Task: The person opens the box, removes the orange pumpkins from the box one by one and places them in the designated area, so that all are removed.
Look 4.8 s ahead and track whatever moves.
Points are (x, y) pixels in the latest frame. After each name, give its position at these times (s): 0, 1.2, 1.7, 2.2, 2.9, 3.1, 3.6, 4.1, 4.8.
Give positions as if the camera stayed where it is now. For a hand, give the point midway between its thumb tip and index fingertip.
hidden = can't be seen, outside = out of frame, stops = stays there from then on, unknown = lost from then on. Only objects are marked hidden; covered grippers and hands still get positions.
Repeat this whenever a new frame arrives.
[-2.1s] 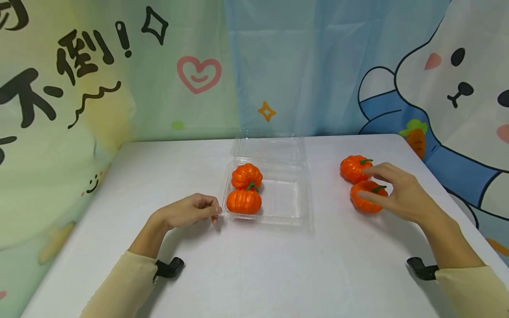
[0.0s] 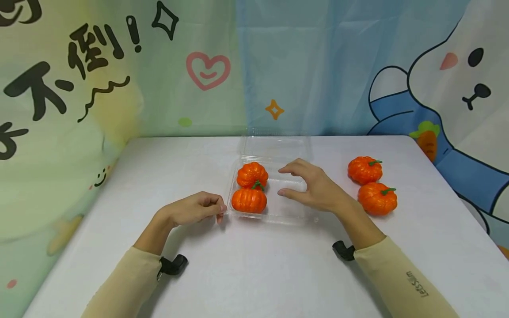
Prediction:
large orange toy pumpkin: (249, 201) (249, 201) (248, 201) (253, 201) (271, 191) (278, 191) (299, 189) (326, 193) (354, 200)
right hand: (284, 183) (258, 192) (256, 196) (261, 198) (281, 192) (288, 192) (311, 194) (336, 199) (366, 208)

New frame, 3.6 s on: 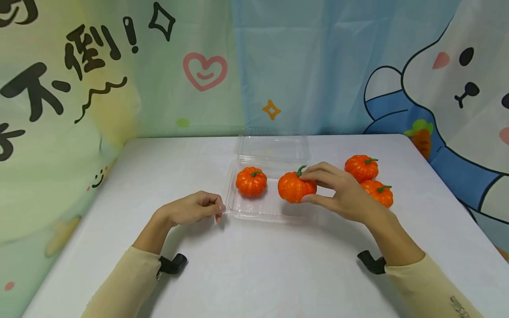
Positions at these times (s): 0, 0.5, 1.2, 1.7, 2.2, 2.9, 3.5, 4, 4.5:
large orange toy pumpkin: (297, 187) (323, 190) (352, 198) (371, 213) (382, 220) (394, 227) stops
right hand: (308, 192) (333, 196) (363, 205) (380, 219) (392, 226) (400, 232) (407, 236) (411, 222) (382, 193)

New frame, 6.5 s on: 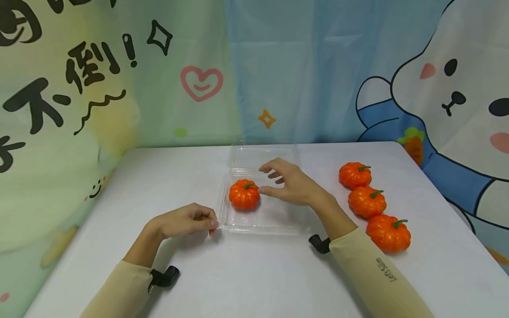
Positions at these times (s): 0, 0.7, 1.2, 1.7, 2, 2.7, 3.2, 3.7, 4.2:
small orange toy pumpkin: (244, 194) (244, 194) (244, 194) (242, 194) (242, 196) (249, 193) (267, 180) (290, 166) (317, 153)
right hand: (266, 181) (258, 185) (253, 188) (251, 193) (250, 194) (256, 192) (274, 180) (298, 165) (323, 153)

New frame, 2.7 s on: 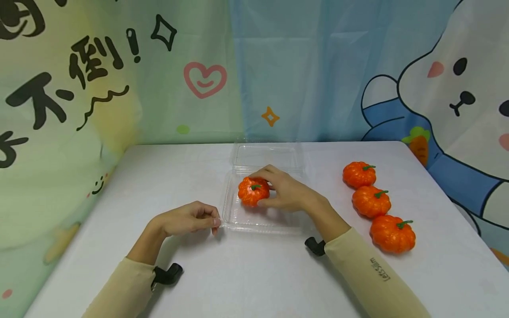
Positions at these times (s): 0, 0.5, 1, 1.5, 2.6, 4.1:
small orange toy pumpkin: (254, 192) (272, 179) (296, 165) (322, 152) (365, 145) (363, 151)
right hand: (259, 190) (278, 179) (302, 164) (328, 152) (373, 145) (370, 149)

